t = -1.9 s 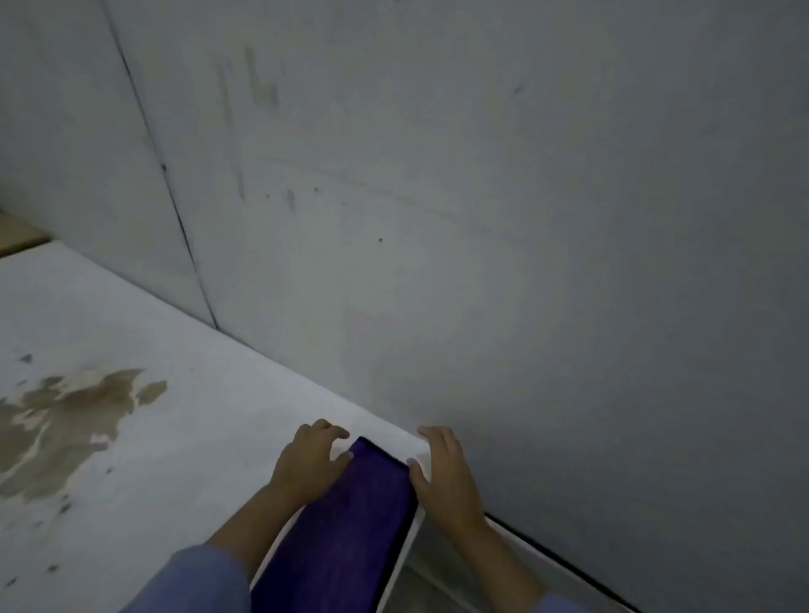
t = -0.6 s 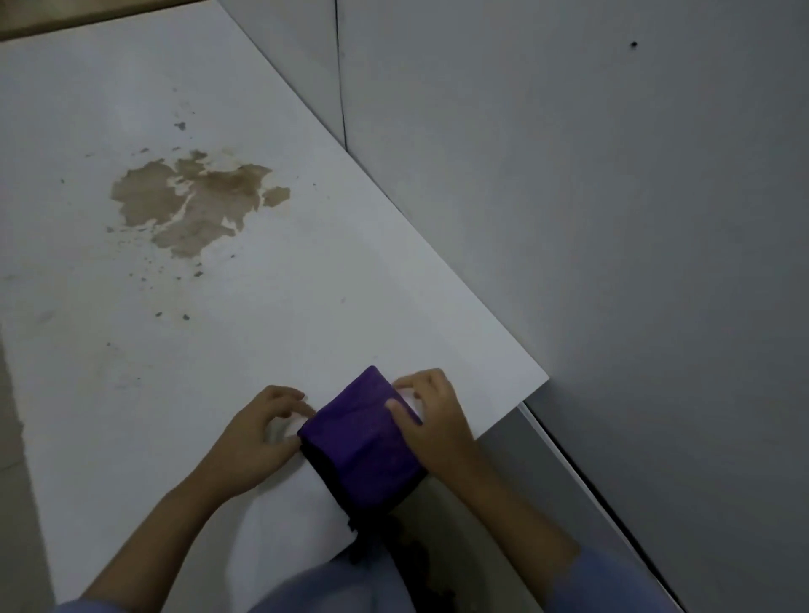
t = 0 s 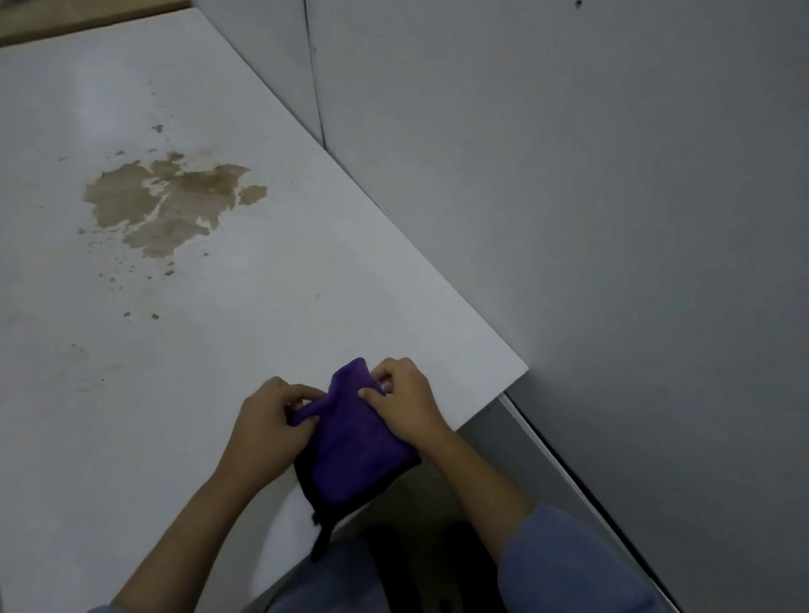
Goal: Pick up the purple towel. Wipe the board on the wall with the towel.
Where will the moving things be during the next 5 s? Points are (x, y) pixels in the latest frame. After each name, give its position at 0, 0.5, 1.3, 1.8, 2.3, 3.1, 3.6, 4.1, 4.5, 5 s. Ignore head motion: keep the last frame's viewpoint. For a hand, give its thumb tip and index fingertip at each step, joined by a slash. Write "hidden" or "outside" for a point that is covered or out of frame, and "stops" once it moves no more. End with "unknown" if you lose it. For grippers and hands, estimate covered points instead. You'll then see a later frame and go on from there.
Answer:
purple towel with black trim: (354, 442) (581, 469) hidden hidden hidden hidden hidden hidden hidden hidden
left hand: (309, 419)/(330, 402) (597, 477)/(589, 438) unknown
right hand: (360, 385)/(366, 377) (624, 475)/(636, 480) unknown

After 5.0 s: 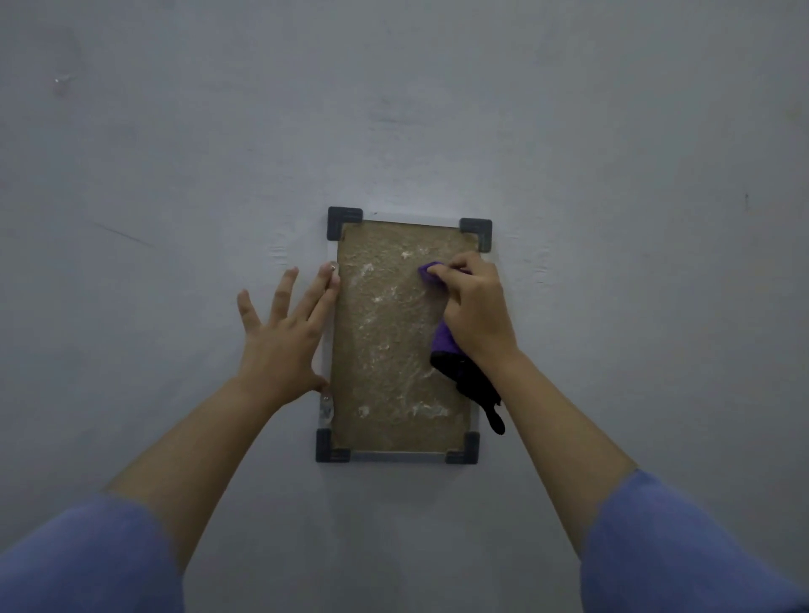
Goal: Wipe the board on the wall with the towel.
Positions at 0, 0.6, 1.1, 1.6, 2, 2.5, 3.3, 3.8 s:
purple towel with black trim: (447, 346) (430, 322) (421, 322) (430, 332) (425, 353) (410, 360) (382, 348) (382, 367)
right hand: (457, 286)/(436, 269) (447, 259)/(438, 236) (440, 267)/(434, 241) (447, 273)/(439, 246) (439, 297)/(425, 272) (411, 307)/(395, 283) (387, 294)/(375, 268) (381, 312)/(366, 293)

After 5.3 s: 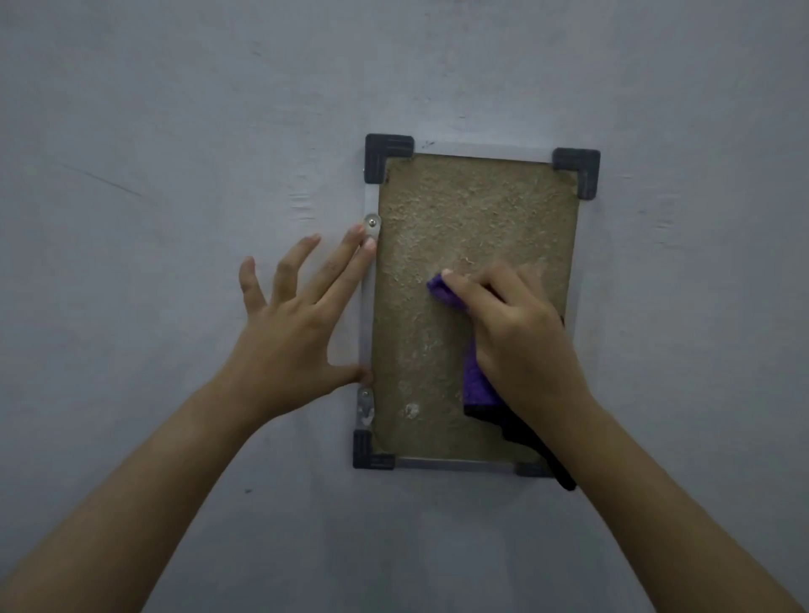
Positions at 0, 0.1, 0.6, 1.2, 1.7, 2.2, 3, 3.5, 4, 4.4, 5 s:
purple towel with black trim: (478, 384) (471, 409) (448, 439) (462, 455) (501, 436) (543, 416) (562, 433) (565, 434) (546, 465) (514, 513) (522, 444)
left hand: (370, 381)/(364, 243) (371, 387)/(361, 263) (366, 462)/(374, 309) (365, 461)/(372, 308) (370, 465)/(375, 307) (370, 467)/(374, 308) (371, 482)/(371, 322) stops
right hand: (486, 303)/(461, 268) (479, 330)/(452, 296) (450, 358)/(429, 329) (463, 375)/(450, 345) (516, 355)/(496, 328) (570, 344)/(547, 308) (578, 360)/(561, 325) (585, 354)/(574, 316) (562, 386)/(547, 339) (512, 431)/(492, 397) (539, 364)/(516, 325)

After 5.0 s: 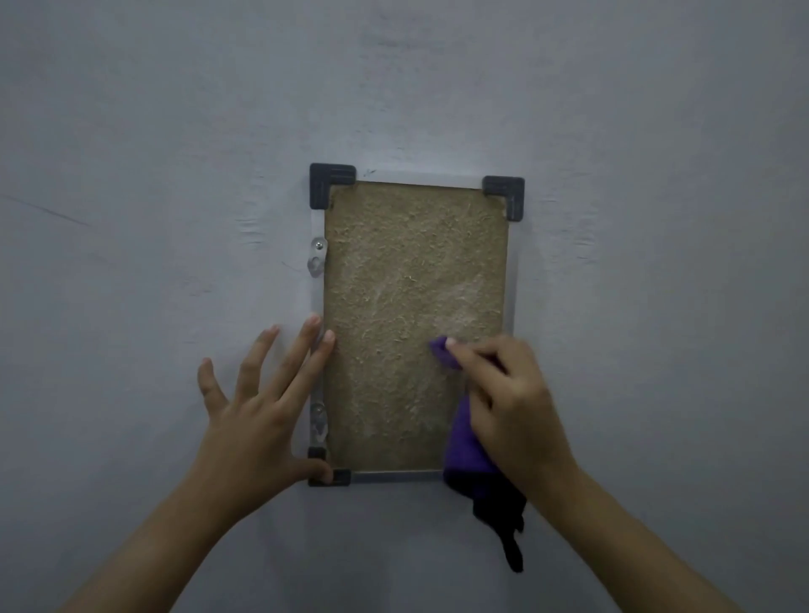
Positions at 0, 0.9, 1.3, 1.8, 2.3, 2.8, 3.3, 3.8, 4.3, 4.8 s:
purple towel with black trim: (466, 449) (403, 425) (407, 342) (400, 326) (386, 317) (377, 428) (396, 394) (415, 414) (367, 451) (396, 459)
left hand: (323, 502)/(324, 340) (324, 501)/(324, 343) (331, 479)/(322, 342) (331, 381)/(318, 255) (330, 388)/(322, 253) (324, 392)/(320, 256) (326, 390)/(320, 255) (377, 312)/(383, 329) (362, 341)/(367, 348) (325, 367)/(335, 372)
right hand: (480, 372)/(458, 337) (414, 342)/(400, 315) (431, 263)/(426, 234) (410, 247)/(400, 222) (389, 236)/(377, 212) (371, 351)/(354, 329) (404, 328)/(385, 295) (412, 343)/(402, 326) (387, 391)/(392, 343) (395, 344)/(384, 347)

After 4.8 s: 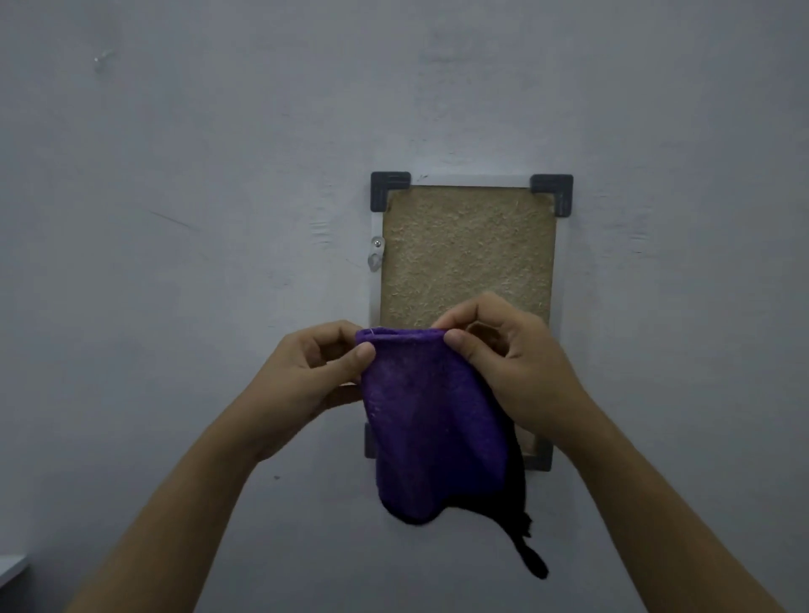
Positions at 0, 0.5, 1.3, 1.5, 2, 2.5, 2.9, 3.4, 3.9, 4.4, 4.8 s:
purple towel with black trim: (439, 427) (436, 460) (370, 276) (375, 245) (386, 285) (372, 256) (355, 316) (354, 327) (365, 388) (344, 329) (370, 307)
left hand: (379, 343)/(388, 351) (413, 356)/(451, 368) (394, 260)/(373, 219) (415, 251)/(404, 214) (399, 286)/(420, 262) (414, 268)/(397, 222) (407, 308)/(416, 282) (397, 308)/(413, 290) (410, 374)/(422, 357) (398, 314)/(410, 291) (439, 302)/(419, 264)
right hand: (441, 328)/(430, 330) (438, 335)/(421, 333) (531, 285)/(544, 245) (518, 296)/(544, 246) (516, 295)/(545, 244) (518, 295)/(543, 246) (518, 297)/(543, 248) (538, 287)/(548, 244) (530, 282)/(565, 221) (536, 288)/(564, 222) (540, 295)/(566, 220)

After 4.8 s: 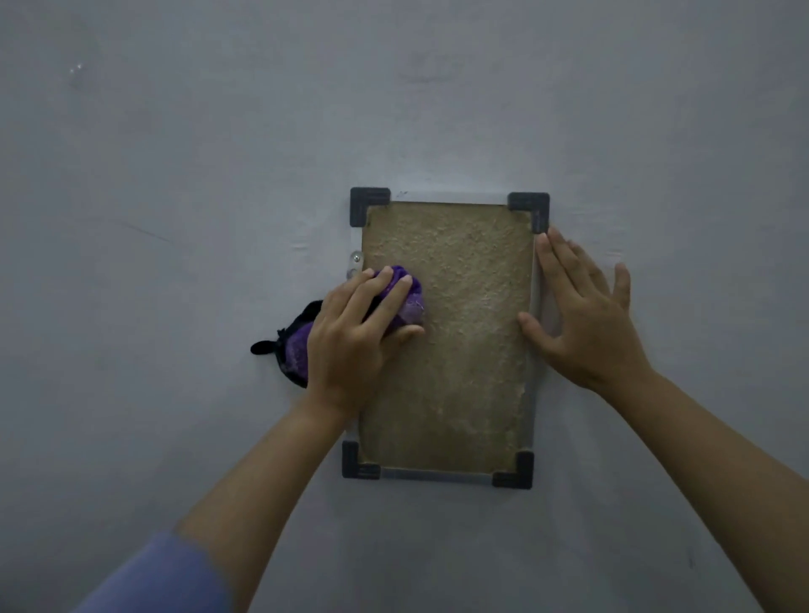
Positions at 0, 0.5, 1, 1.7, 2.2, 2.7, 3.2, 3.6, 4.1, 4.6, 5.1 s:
purple towel with black trim: (348, 322) (350, 488) (391, 324) (390, 441) (392, 424) (412, 317) (412, 354) (439, 391) (446, 338) (454, 506) (456, 299)
left hand: (418, 318)/(398, 279) (381, 447)/(401, 421) (432, 294)/(442, 265) (420, 397)/(437, 379) (440, 397)/(455, 385) (455, 288)/(466, 261) (445, 308)/(468, 294) (481, 360)/(493, 344) (467, 291)/(467, 262) (499, 470)/(507, 457) (475, 255)/(483, 227)
right hand: (520, 311)/(544, 236) (516, 320)/(542, 234) (510, 319)/(542, 231) (516, 336)/(542, 229) (514, 335)/(541, 228) (514, 334)/(543, 226) (518, 339)/(544, 227) (520, 337)/(545, 228) stops

